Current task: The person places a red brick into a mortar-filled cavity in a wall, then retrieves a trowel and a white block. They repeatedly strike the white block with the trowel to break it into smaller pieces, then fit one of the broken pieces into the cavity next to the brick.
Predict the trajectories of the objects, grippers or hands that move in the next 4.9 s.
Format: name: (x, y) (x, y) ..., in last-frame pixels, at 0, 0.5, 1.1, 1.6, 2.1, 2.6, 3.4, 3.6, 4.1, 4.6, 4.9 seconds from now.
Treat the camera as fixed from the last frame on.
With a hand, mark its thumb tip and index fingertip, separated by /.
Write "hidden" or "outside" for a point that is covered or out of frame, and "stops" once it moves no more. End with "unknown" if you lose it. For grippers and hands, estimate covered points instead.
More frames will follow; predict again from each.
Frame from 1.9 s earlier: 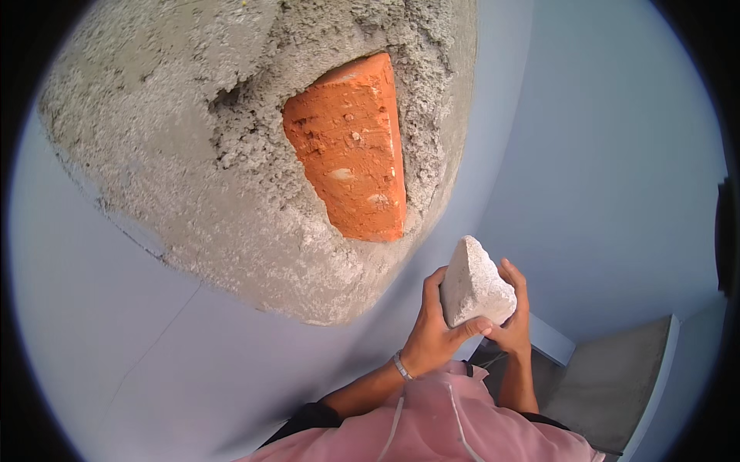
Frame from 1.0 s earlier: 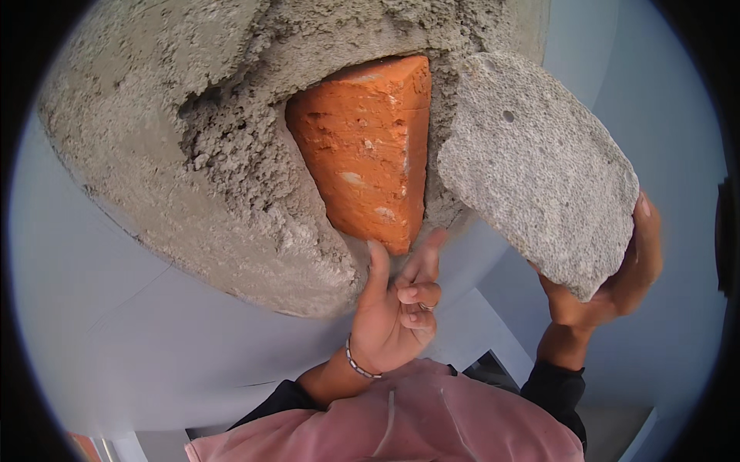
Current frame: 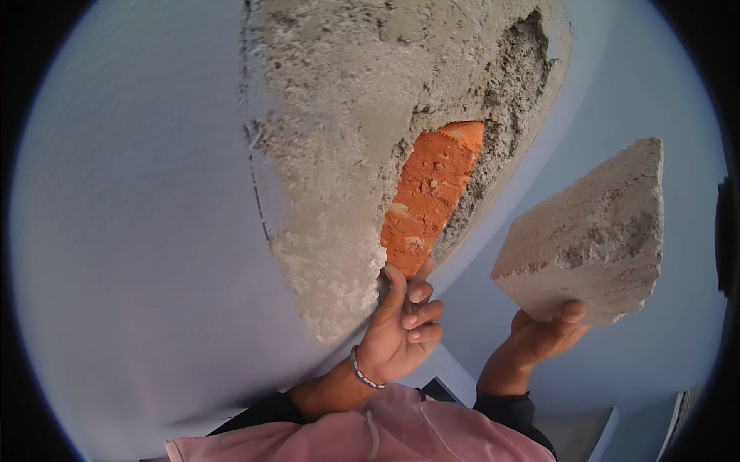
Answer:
red clay brick: (430, 194) (402, 217) (406, 243) (398, 238) (404, 232) (403, 230) (422, 248) (408, 250) (397, 260) (459, 292) (441, 314)
broken white block: (587, 240) (509, 341) (433, 358) (402, 372) (472, 345) (484, 352) (464, 354) (464, 352) (471, 353) stops
left hand: (384, 268)/(425, 268) (367, 436)/(366, 444) (319, 201)/(437, 153) (351, 153)/(444, 128) (253, 155)/(448, 105) (266, 198)/(442, 115) (326, 171)/(435, 170) (286, 157)/(425, 170) (294, 170)/(405, 181) (367, 270)/(475, 252) (423, 244)/(490, 227)
right hand: (575, 313)/(600, 266) (444, 377)/(479, 342) (428, 375)/(441, 339) (412, 365)/(435, 327) (412, 365)/(447, 335) (454, 359)/(500, 354) (438, 363)/(480, 357) (437, 360)/(479, 355) (445, 360)/(485, 357) stops

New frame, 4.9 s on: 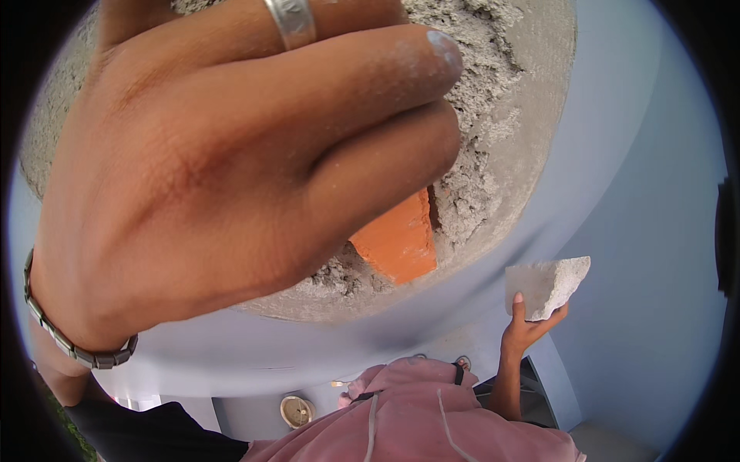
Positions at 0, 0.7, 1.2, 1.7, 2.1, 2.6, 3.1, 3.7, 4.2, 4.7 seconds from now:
red clay brick: (395, 229) (364, 188) (343, 175) (375, 184) (381, 139) (356, 142) (378, 137) (381, 133) (382, 132) (327, 183)
broken white block: (546, 286) (541, 286) (538, 291) (546, 286) (544, 288) (549, 290) (606, 264) (540, 200) (557, 259) (616, 327)
left hand: (328, 154)/(408, 108) (285, 121)/(370, 93) (216, 125)/(335, 83) (257, 169)/(359, 90) (446, 245)/(341, 187) (429, 215)/(329, 155) (287, 232)/(331, 127) (382, 199)/(340, 125) (438, 198)/(329, 130) (385, 182)/(339, 163)
right hand: (519, 296)/(564, 289) (518, 299)/(559, 289) (514, 305)/(557, 295) (520, 299)/(559, 288) (521, 300)/(561, 289) (525, 303)/(566, 295) (537, 347)/(643, 253) (448, 301)/(641, 164) (558, 306)/(607, 234) (621, 339)/(634, 324)

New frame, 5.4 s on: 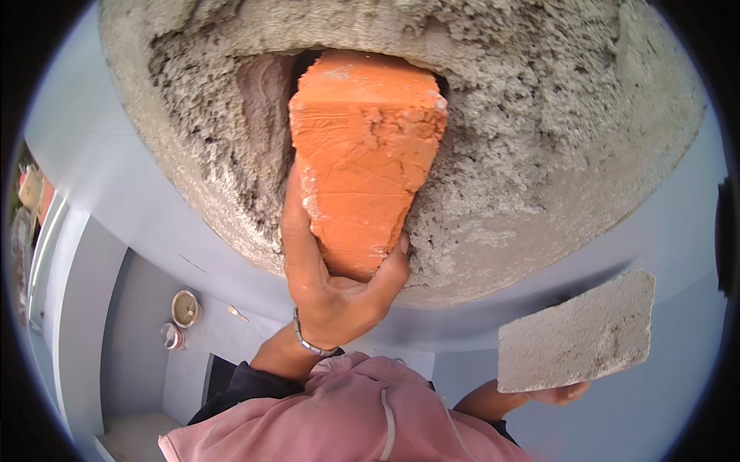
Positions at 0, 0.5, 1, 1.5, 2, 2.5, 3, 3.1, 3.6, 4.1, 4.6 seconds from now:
red clay brick: (364, 156) (456, 117) (479, 108) (496, 109) (519, 119) (502, 121) (483, 86) (474, 88) (482, 87) (449, 95) (442, 110)
broken white block: (578, 335) (598, 282) (611, 273) (653, 269) (675, 221) (663, 259) (577, 271) (577, 278) (466, 251) (515, 262) (608, 168)
left hand: (397, 248)/(304, 163) (475, 193)/(407, 108) (472, 178)/(439, 99) (489, 188)/(456, 119) (497, 211)/(466, 159) (475, 220)/(440, 163) (492, 99)/(412, 15) (501, 100)/(430, 32) (550, 88)/(451, 57) (487, 92)/(399, 55) (442, 205)/(391, 163)
right hand: (568, 371)/(580, 324) (608, 323)/(611, 288) (622, 330)/(625, 297) (645, 334)/(663, 285) (657, 284)/(691, 238) (663, 328)/(685, 281) (579, 336)/(620, 270) (565, 328)/(601, 264) (463, 309)/(484, 255) (509, 308)/(525, 249) (635, 283)/(658, 228)

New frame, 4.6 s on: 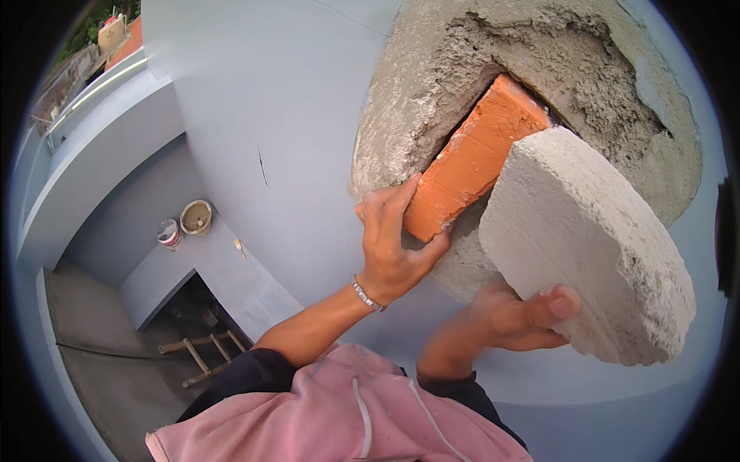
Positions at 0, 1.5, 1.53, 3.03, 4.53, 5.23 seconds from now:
red clay brick: (474, 152) (577, 196) (577, 194) (524, 150) (547, 113) (539, 113)
broken white block: (587, 243) hidden (689, 361) (654, 143) (426, 329) (428, 269)
left hand: (443, 229)/(417, 175) (527, 251)/(522, 204) (526, 251)/(521, 204) (511, 218)/(491, 162) (547, 152)/(512, 77) (536, 142)/(505, 89)

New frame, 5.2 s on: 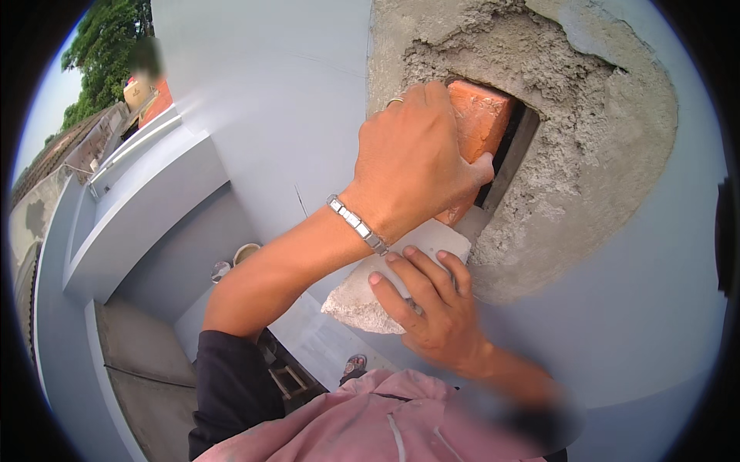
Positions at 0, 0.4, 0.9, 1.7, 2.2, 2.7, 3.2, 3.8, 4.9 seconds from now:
red clay brick: (474, 133) (474, 138) (469, 140) (472, 163) (524, 162) (536, 161) (520, 154) (497, 153) (468, 150)
broken white block: (395, 281) (405, 288) (394, 275) (522, 321) (604, 232) (612, 190) (549, 146) (593, 314) (398, 274)
left hand: (478, 160)/(436, 124) (479, 162)/(436, 128) (480, 163)/(434, 124) (452, 108)/(444, 71) (482, 220)/(446, 165) (491, 216)/(456, 161) (492, 209)/(454, 156) (485, 204)/(452, 145) (483, 154)/(493, 98)
right hand: (384, 309)/(371, 287) (385, 319)/(385, 301) (375, 307)/(372, 285) (468, 358)/(527, 334) (533, 252)/(635, 259) (541, 216)/(637, 220) (492, 206)/(610, 167) (565, 354)/(624, 328) (380, 310)/(378, 289)

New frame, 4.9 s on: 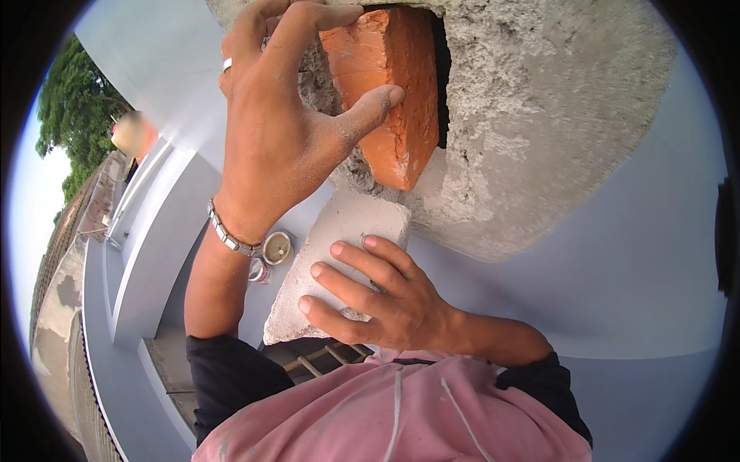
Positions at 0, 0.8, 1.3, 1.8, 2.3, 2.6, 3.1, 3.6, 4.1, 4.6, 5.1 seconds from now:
red clay brick: (391, 90) (396, 86) (394, 83) (403, 69) (417, 59) (397, 81) (400, 101) stops
broken white block: (338, 268) (350, 277) (386, 294) (392, 294) (397, 282) (393, 282) (391, 290) (396, 301) (352, 300) (298, 302) (309, 331)
left hand: (390, 93)/(358, 15) (386, 100)/(351, 22) (428, 111)/(387, 10) (414, 93)/(351, 11) (389, 100)/(364, 38) (349, 90)/(330, 46) (335, 208)/(329, 198) (369, 297)/(396, 288) (321, 303)/(352, 278) (270, 310)/(296, 289) (294, 337)/(305, 322)
right hand: (331, 309)/(306, 295) (339, 320)/(325, 305) (400, 316)/(379, 303) (396, 336)/(401, 290) (389, 320)/(410, 244) (386, 319)/(406, 244) (391, 316)/(400, 253) (395, 322)/(387, 287) (385, 307)/(363, 290) (383, 266)/(389, 268) (373, 261)/(378, 266)

